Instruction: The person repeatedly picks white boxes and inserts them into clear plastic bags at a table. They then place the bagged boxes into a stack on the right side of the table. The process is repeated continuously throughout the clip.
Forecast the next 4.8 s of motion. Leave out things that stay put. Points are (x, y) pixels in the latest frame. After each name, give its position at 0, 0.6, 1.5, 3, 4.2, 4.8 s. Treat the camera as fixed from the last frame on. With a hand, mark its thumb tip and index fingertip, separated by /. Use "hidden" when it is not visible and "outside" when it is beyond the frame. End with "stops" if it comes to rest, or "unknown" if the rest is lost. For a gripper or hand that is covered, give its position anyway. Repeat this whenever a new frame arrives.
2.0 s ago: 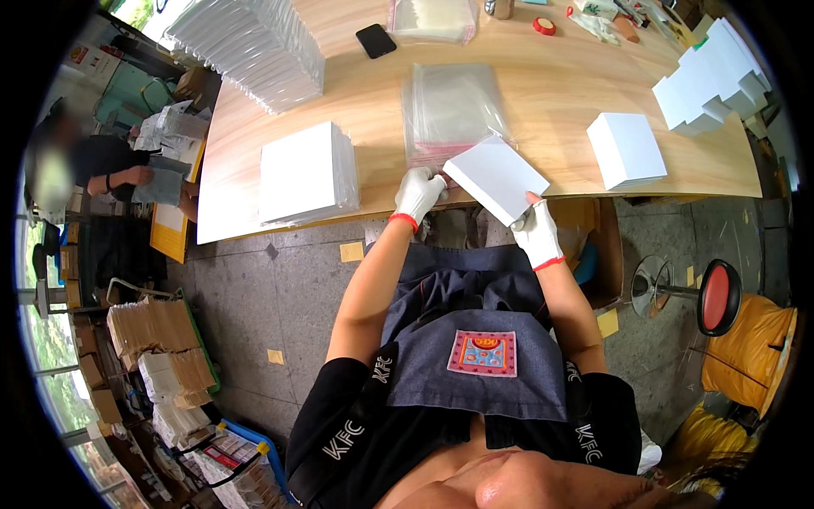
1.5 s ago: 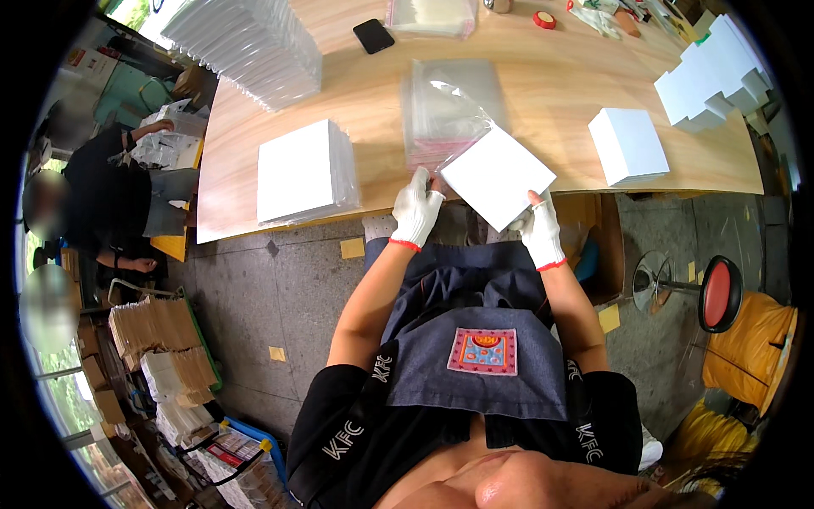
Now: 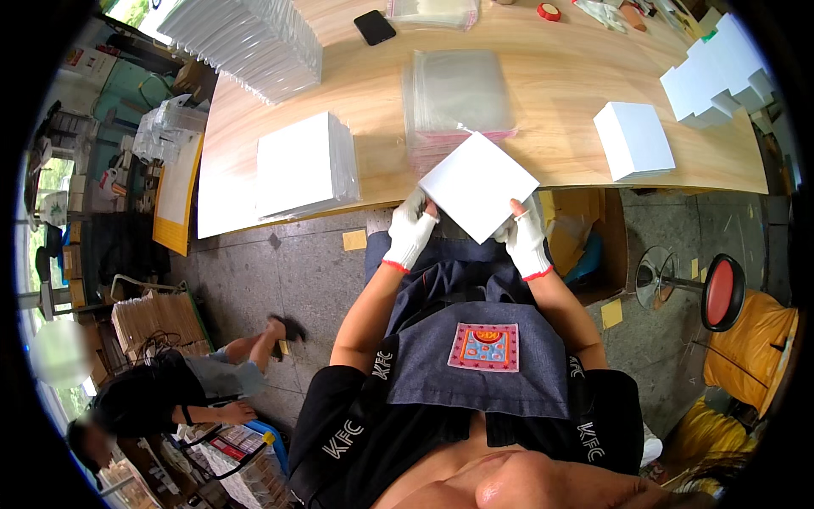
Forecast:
white square box: (478, 186) (448, 201) (482, 212) (484, 223) (487, 195) (484, 197)
clear plastic bag: (443, 155) (412, 169) (444, 171) (457, 152) (431, 171) (417, 175)
left hand: (432, 203)/(430, 204) (428, 214)/(431, 208) (455, 259)/(456, 258) (427, 187)/(431, 173) (427, 214)/(421, 215) (430, 220)/(426, 217)
right hand: (513, 200)/(509, 182) (482, 213)/(481, 199) (514, 227)/(512, 208) (524, 222)/(513, 202) (518, 204)/(517, 187) (518, 205)/(516, 187)

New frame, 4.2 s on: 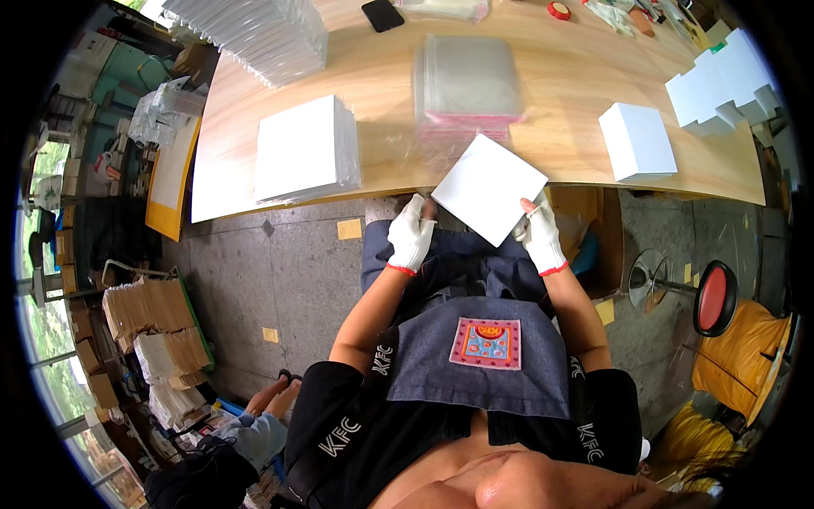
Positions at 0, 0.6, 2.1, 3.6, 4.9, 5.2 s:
white square box: (490, 188) (487, 190) (484, 161) (476, 150) (476, 178) (421, 154)
clear plastic bag: (435, 162) (420, 164) (483, 164) (477, 162) (476, 180) (421, 153)
left hand: (429, 204)/(423, 205) (431, 211)/(427, 208) (489, 226)/(491, 232) (426, 208)/(428, 204) (435, 197)/(438, 195) (391, 199)/(380, 179)
right hand: (522, 199)/(520, 182) (522, 200)/(519, 182) (506, 200)/(507, 189) (583, 254)/(584, 256) (526, 184)/(517, 189) (484, 173)/(475, 153)

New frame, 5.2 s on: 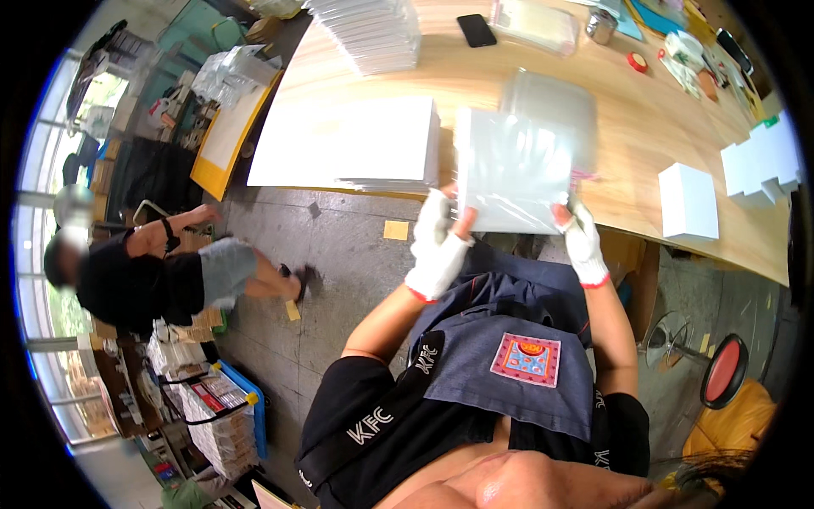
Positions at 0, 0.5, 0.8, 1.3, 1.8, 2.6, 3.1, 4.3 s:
white square box: (513, 172) (387, 135) (405, 130) stops
clear plastic bag: (513, 172) (387, 135) (405, 130) stops
white square box: (694, 201) (694, 201) (694, 201) (699, 204) (696, 212) (627, 235) (548, 242) (569, 197)
clear plastic bag: hidden hidden (561, 136) (561, 136) (561, 136) (549, 140) stops
left hand: (471, 208)/(462, 186) (324, 176)/(315, 156) (374, 236)/(369, 224) (438, 241)/(432, 222) (499, 230)/(513, 213) (516, 194)/(525, 179) (512, 184)/(522, 174) (511, 183)/(508, 187)
right hand: (555, 204)/(549, 183) (444, 149)/(449, 166) (644, 218)/(654, 210) (686, 239)/(698, 234) (692, 241)/(686, 247) (651, 261)/(644, 235) (574, 251)/(571, 230) (590, 218)/(592, 204)

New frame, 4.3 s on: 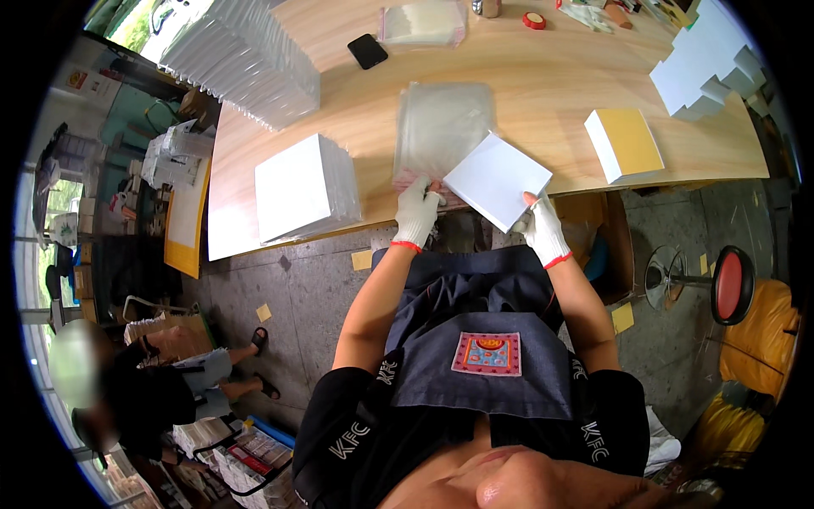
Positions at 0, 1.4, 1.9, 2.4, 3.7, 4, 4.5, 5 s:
white square box: (497, 181) (481, 212) (476, 176) (464, 164) (461, 169) (465, 196) (468, 199) (291, 171)
clear plastic bag: (448, 137) (462, 178) (475, 176) (467, 177) (462, 174) (465, 197) (468, 199) (291, 171)
left hand: (436, 187)/(435, 191) (477, 242)/(480, 236) (483, 245)/(487, 247) (450, 235)/(453, 238) (446, 230)/(444, 225) (433, 238)/(431, 237) (437, 229)/(436, 221) (255, 225)/(254, 218)
right hand: (526, 193)/(526, 178) (502, 239)/(504, 225) (505, 216)/(498, 205) (473, 203)/(464, 185) (511, 212)/(506, 200) (506, 222)/(513, 220) (516, 203)/(515, 202) (333, 185)/(358, 188)

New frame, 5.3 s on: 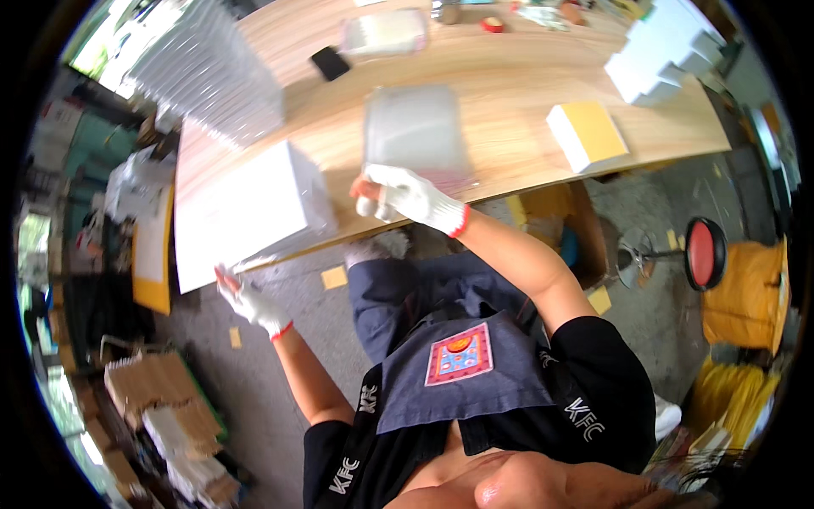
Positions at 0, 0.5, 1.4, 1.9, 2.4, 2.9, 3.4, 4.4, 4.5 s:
yellow paper sheet: (594, 131) (593, 133) (614, 177) hidden hidden hidden hidden hidden hidden
white square box: hidden hidden (589, 134) (586, 135) (588, 121) (468, 213) (467, 196) (477, 192) (476, 193)
left hand: (239, 276)/(223, 265) (380, 273)/(367, 256) (405, 275)/(402, 256) (418, 267)/(420, 248) (419, 203)/(418, 187) (406, 190)/(412, 178) (405, 192)/(410, 179) (416, 205)/(409, 204) (417, 207)/(410, 206)
right hand: (370, 191)/(368, 194) (587, 166)/(596, 153) (625, 205)/(622, 205) (620, 145)/(618, 154) (618, 124)/(620, 127) (509, 205)/(503, 187) (502, 200)/(503, 187) (512, 197)/(513, 183) (511, 197)/(513, 183)

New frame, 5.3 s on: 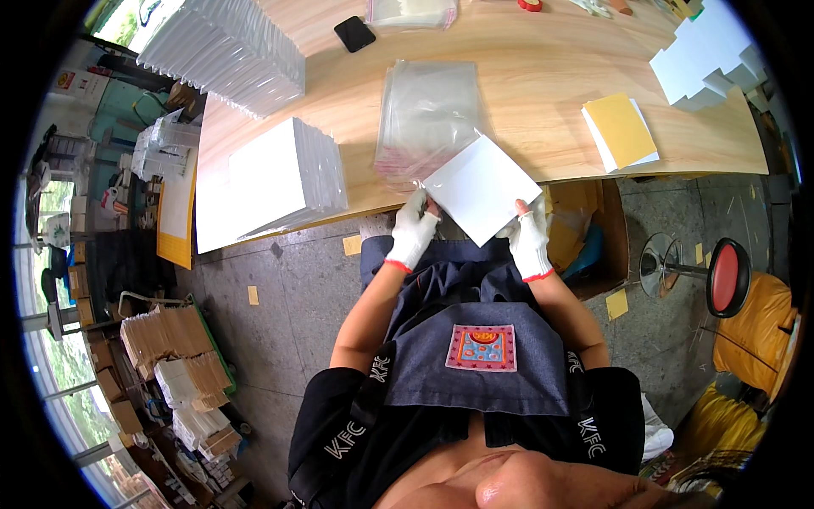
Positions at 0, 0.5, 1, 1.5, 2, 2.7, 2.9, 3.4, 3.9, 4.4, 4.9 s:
white square box: (482, 188) (464, 192) (476, 195) (450, 156) (436, 159) (436, 159) (436, 159) (446, 189) (448, 187) (281, 160) (267, 172)
clear plastic bag: (436, 143) (444, 165) (457, 167) (453, 162) (442, 165) (441, 171) (441, 171) (446, 189) (449, 187) (281, 159) (267, 172)
left hand: (434, 205)/(433, 205) (449, 215)/(452, 210) (468, 230)/(472, 219) (467, 231)/(471, 227) (424, 230)/(431, 231) (405, 224)/(406, 216) (425, 222)/(428, 215) (413, 222)/(410, 226) (415, 225)/(410, 218) (230, 218)/(232, 213) (319, 256)/(306, 248)
right hand: (521, 198)/(522, 186) (501, 205)/(505, 192) (512, 216)/(515, 205) (486, 197)/(473, 185) (446, 232)/(445, 225) (573, 255)/(574, 244) (516, 214)/(509, 197) (492, 199)/(498, 203) (490, 206)/(488, 199) (305, 185)/(330, 192) (572, 160)/(580, 152)

